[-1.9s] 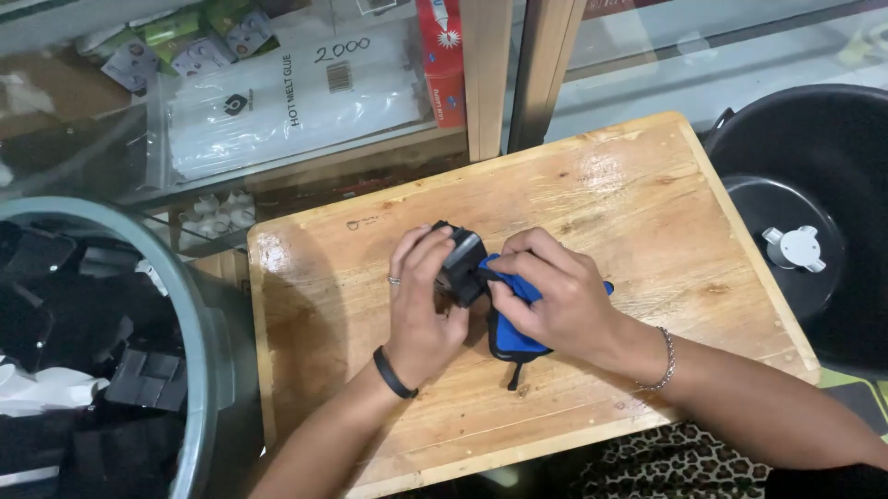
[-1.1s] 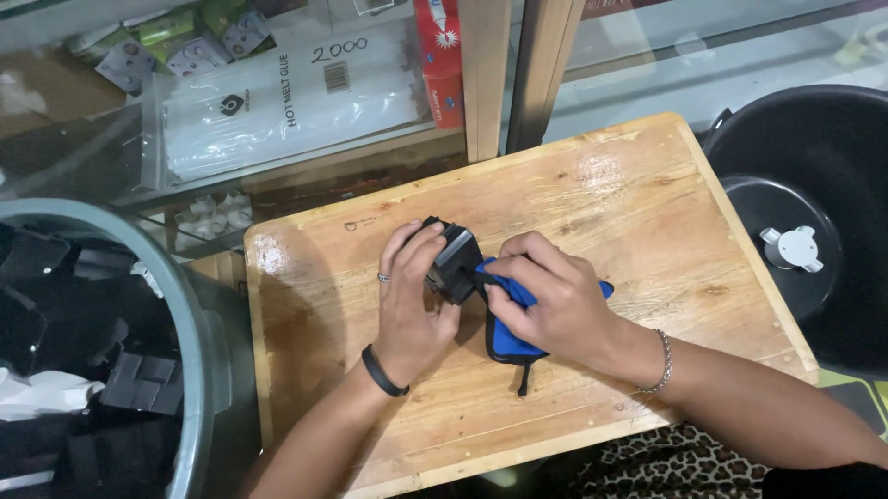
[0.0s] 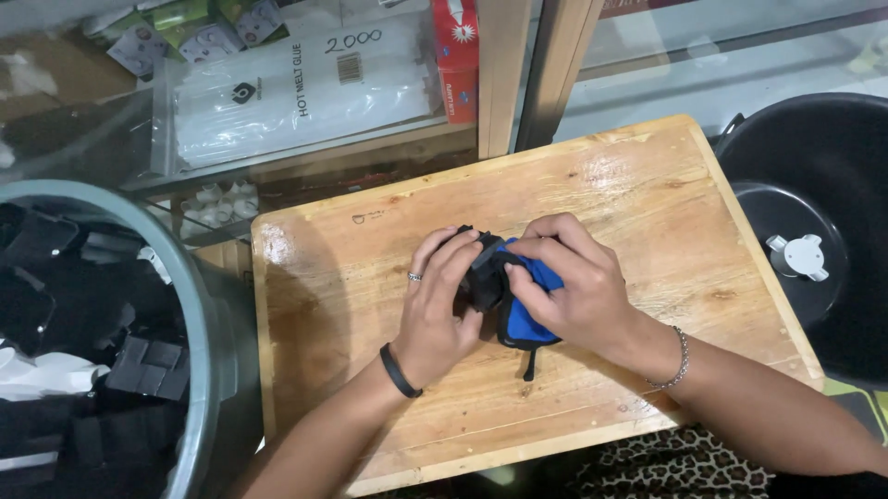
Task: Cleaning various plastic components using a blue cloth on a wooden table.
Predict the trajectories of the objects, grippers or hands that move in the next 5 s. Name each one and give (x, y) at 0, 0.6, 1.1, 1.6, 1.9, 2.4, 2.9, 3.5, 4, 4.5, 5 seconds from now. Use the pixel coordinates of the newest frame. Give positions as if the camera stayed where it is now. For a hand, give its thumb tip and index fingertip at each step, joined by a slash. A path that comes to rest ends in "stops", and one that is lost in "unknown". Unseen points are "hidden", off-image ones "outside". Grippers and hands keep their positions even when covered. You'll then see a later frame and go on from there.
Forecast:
black plastic junction box: (481, 272) (462, 259) (459, 255) (463, 253) (462, 255) (462, 255) (462, 254) (464, 254) (462, 256) (459, 249) (455, 244)
left hand: (467, 287)/(481, 239) (466, 277)/(452, 226) (469, 279)/(442, 219) (470, 281)/(441, 214) (473, 285)/(444, 213) (468, 291)/(448, 213) (470, 288)/(453, 213) (466, 286)/(453, 213) (471, 292)/(450, 217) (471, 286)/(434, 210) (472, 280)/(427, 210)
right hand: (513, 259)/(510, 253) (500, 277)/(497, 272) (491, 278)/(492, 270) (494, 279)/(492, 277) (501, 278)/(494, 277) (497, 279)/(492, 275) (488, 290)/(483, 287) (495, 277)/(492, 274) (490, 286)/(487, 283) (496, 276)/(496, 276) (500, 272)/(496, 274)

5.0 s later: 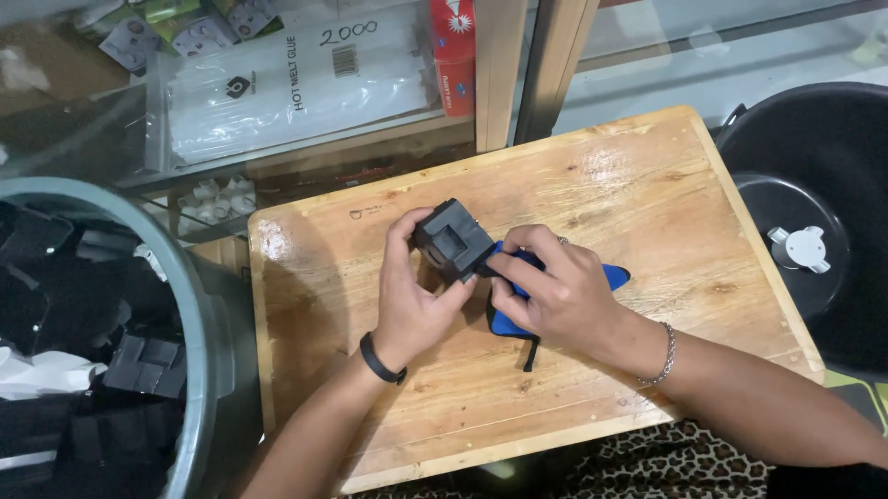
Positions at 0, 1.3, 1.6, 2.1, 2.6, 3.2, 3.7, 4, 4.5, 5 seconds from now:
black plastic junction box: (454, 240) (464, 259) (462, 255) (450, 248) (449, 249) (441, 246) (449, 250) (445, 250) (444, 248) (460, 249)
blue and grey cloth: (522, 294) (516, 314) (517, 309) (513, 308) (512, 304) (510, 298) (510, 300) (508, 303) (508, 303) (508, 290)
left hand: (471, 276)/(425, 205) (483, 300)/(456, 223) (484, 292)/(450, 224) (472, 273)/(418, 227) (473, 273)/(415, 229) (465, 266)/(402, 230) (471, 271)/(412, 237) (469, 271)/(407, 235) (464, 268)/(407, 236) (475, 276)/(457, 248)
right hand: (499, 268)/(495, 269) (488, 293)/(488, 284) (495, 280)/(497, 271) (492, 287)/(490, 281) (494, 288)/(488, 283) (493, 281)/(492, 270) (486, 291)/(479, 280) (485, 294)/(479, 283) (486, 291)/(481, 280) (482, 278)/(481, 263)

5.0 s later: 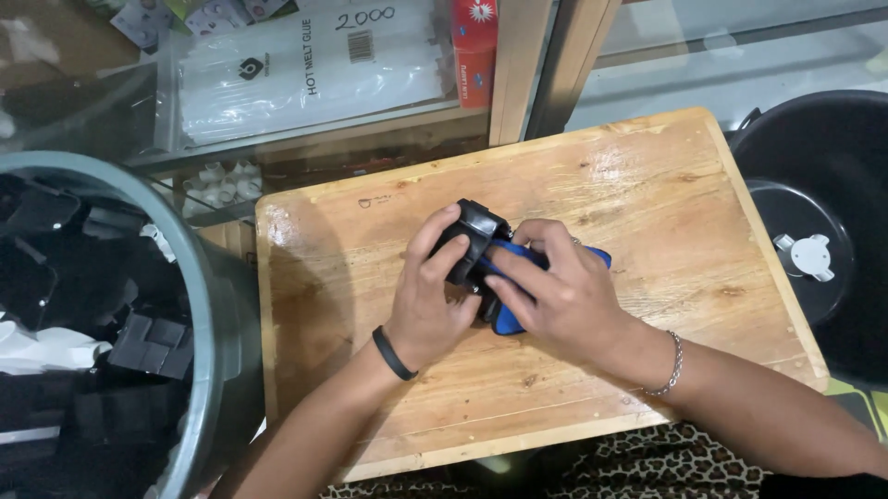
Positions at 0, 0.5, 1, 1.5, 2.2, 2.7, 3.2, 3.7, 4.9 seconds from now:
black plastic junction box: (472, 241) (467, 242) (461, 239) (463, 243) (482, 249) (493, 241) (477, 244) (449, 233) (488, 247)
blue and grey cloth: (519, 284) (516, 288) (518, 292) (502, 304) (522, 326) (501, 321) (485, 325) (484, 280) (498, 306)
left hand: (484, 269)/(470, 240) (490, 283)/(439, 198) (494, 289)/(457, 194) (470, 255)/(466, 203) (438, 228)/(485, 212) (464, 219)/(487, 205) (438, 216)/(467, 210) (402, 212)/(439, 198) (437, 223)/(457, 208)
right hand: (493, 271)/(492, 257) (500, 278)/(487, 258) (505, 264)/(488, 240) (471, 295)/(476, 277) (487, 304)/(482, 293) (483, 284)/(480, 279) (487, 297)/(465, 298) (467, 298)/(463, 245) (521, 317)/(515, 294)

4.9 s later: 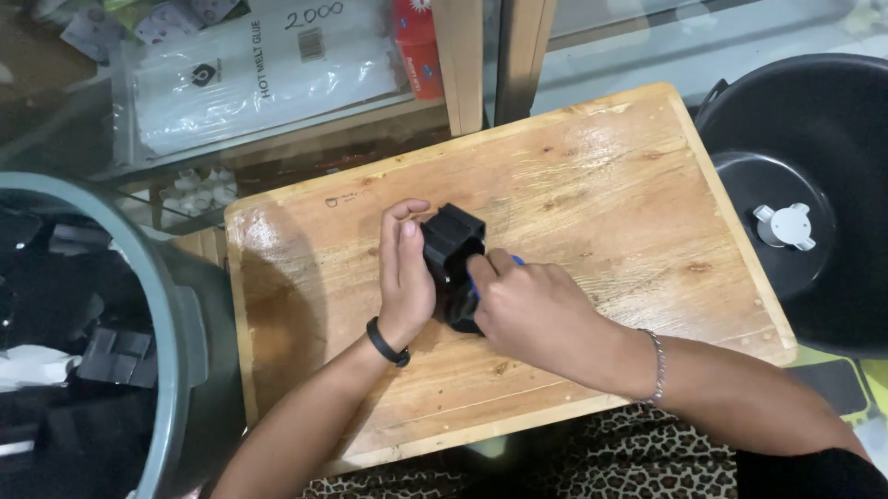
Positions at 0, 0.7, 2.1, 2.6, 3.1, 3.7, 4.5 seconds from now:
black plastic junction box: (452, 243) (436, 245) (422, 254) (428, 254) (422, 235) (418, 233) (417, 226)
blue and grey cloth: (469, 299) (445, 310) (469, 252) (459, 249) (468, 240) (455, 252) (463, 299)
left hand: (399, 222)/(420, 205) (406, 226)/(431, 212) (394, 229)/(427, 214) (395, 229)/(426, 214) (362, 219)/(397, 201) (368, 211)/(405, 198) (363, 216)/(400, 193)
right hand: (491, 309)/(485, 287) (444, 323)/(417, 275) (465, 274)/(473, 225) (433, 292)/(469, 232) (483, 251)/(461, 239) (454, 271)/(431, 240) (472, 299)/(423, 248)

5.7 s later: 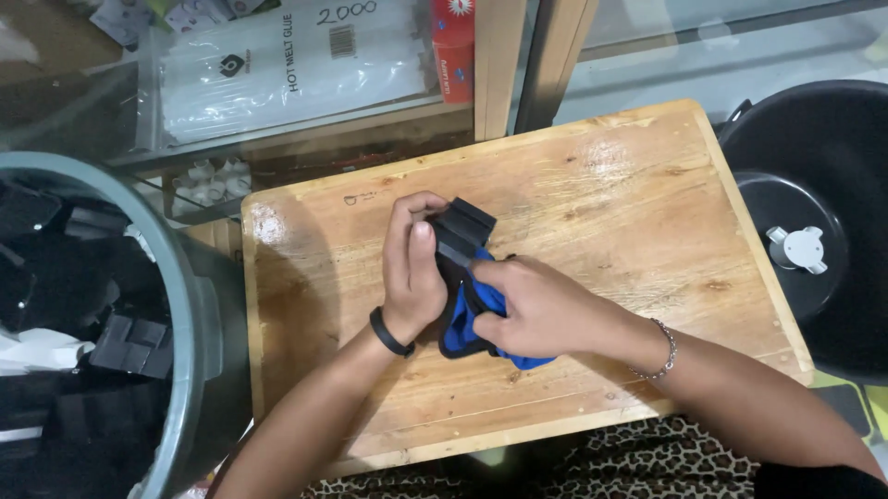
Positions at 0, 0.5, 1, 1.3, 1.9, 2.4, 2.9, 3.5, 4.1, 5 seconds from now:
black plastic junction box: (461, 233) (462, 233) (456, 239) (430, 232) (464, 236) (463, 233) (449, 237) (463, 243) (445, 216) (435, 247)
blue and grey cloth: (479, 313) (475, 312) (484, 288) (506, 272) (469, 319) (465, 301) (540, 293) (479, 310) (494, 256) (486, 261)
left hand: (415, 219)/(443, 200) (419, 208)/(443, 196) (421, 193)/(445, 202) (383, 186)/(424, 194) (431, 209)/(456, 200) (425, 206)/(452, 199) (405, 198)/(441, 191) (415, 215)/(431, 203) (442, 228)/(437, 191) (440, 227)/(445, 200)
right hand: (491, 316)/(485, 307) (483, 318)/(469, 290) (508, 314)/(480, 239) (532, 301)/(507, 251) (484, 332)/(452, 289) (479, 312)/(459, 260) (559, 306)/(500, 264) (496, 321)/(465, 285) (506, 287)/(474, 241) (485, 277)/(470, 237)

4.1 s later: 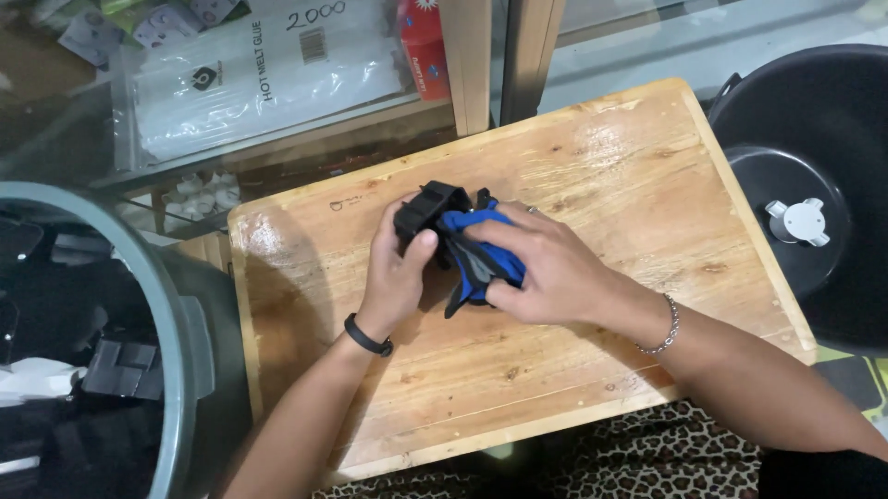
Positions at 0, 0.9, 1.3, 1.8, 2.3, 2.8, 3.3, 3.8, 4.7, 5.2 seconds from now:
black plastic junction box: (430, 218) (422, 250) (418, 243) (417, 246) (424, 250) (425, 248) (425, 248) (446, 266) (428, 252) (437, 271)
blue and grey cloth: (481, 255) (473, 261) (467, 285) (496, 257) (488, 272) (485, 261) (486, 273) (503, 242) (487, 277) (498, 277)
left hand: (427, 230)/(421, 192) (424, 229)/(429, 201) (412, 229)/(411, 205) (399, 228)/(407, 210) (421, 229)/(425, 212) (441, 253)/(418, 211) (460, 263)/(415, 214) (485, 285)/(447, 232) (455, 256)/(419, 225) (472, 277)/(430, 241)
right hand: (495, 286)/(460, 241) (473, 278)/(454, 239) (456, 291)/(449, 276) (489, 229)/(478, 212) (478, 248)/(467, 234) (464, 266)/(455, 241) (470, 286)/(459, 271) (480, 234)/(476, 224) (465, 282)/(464, 259) (484, 243)/(489, 237)

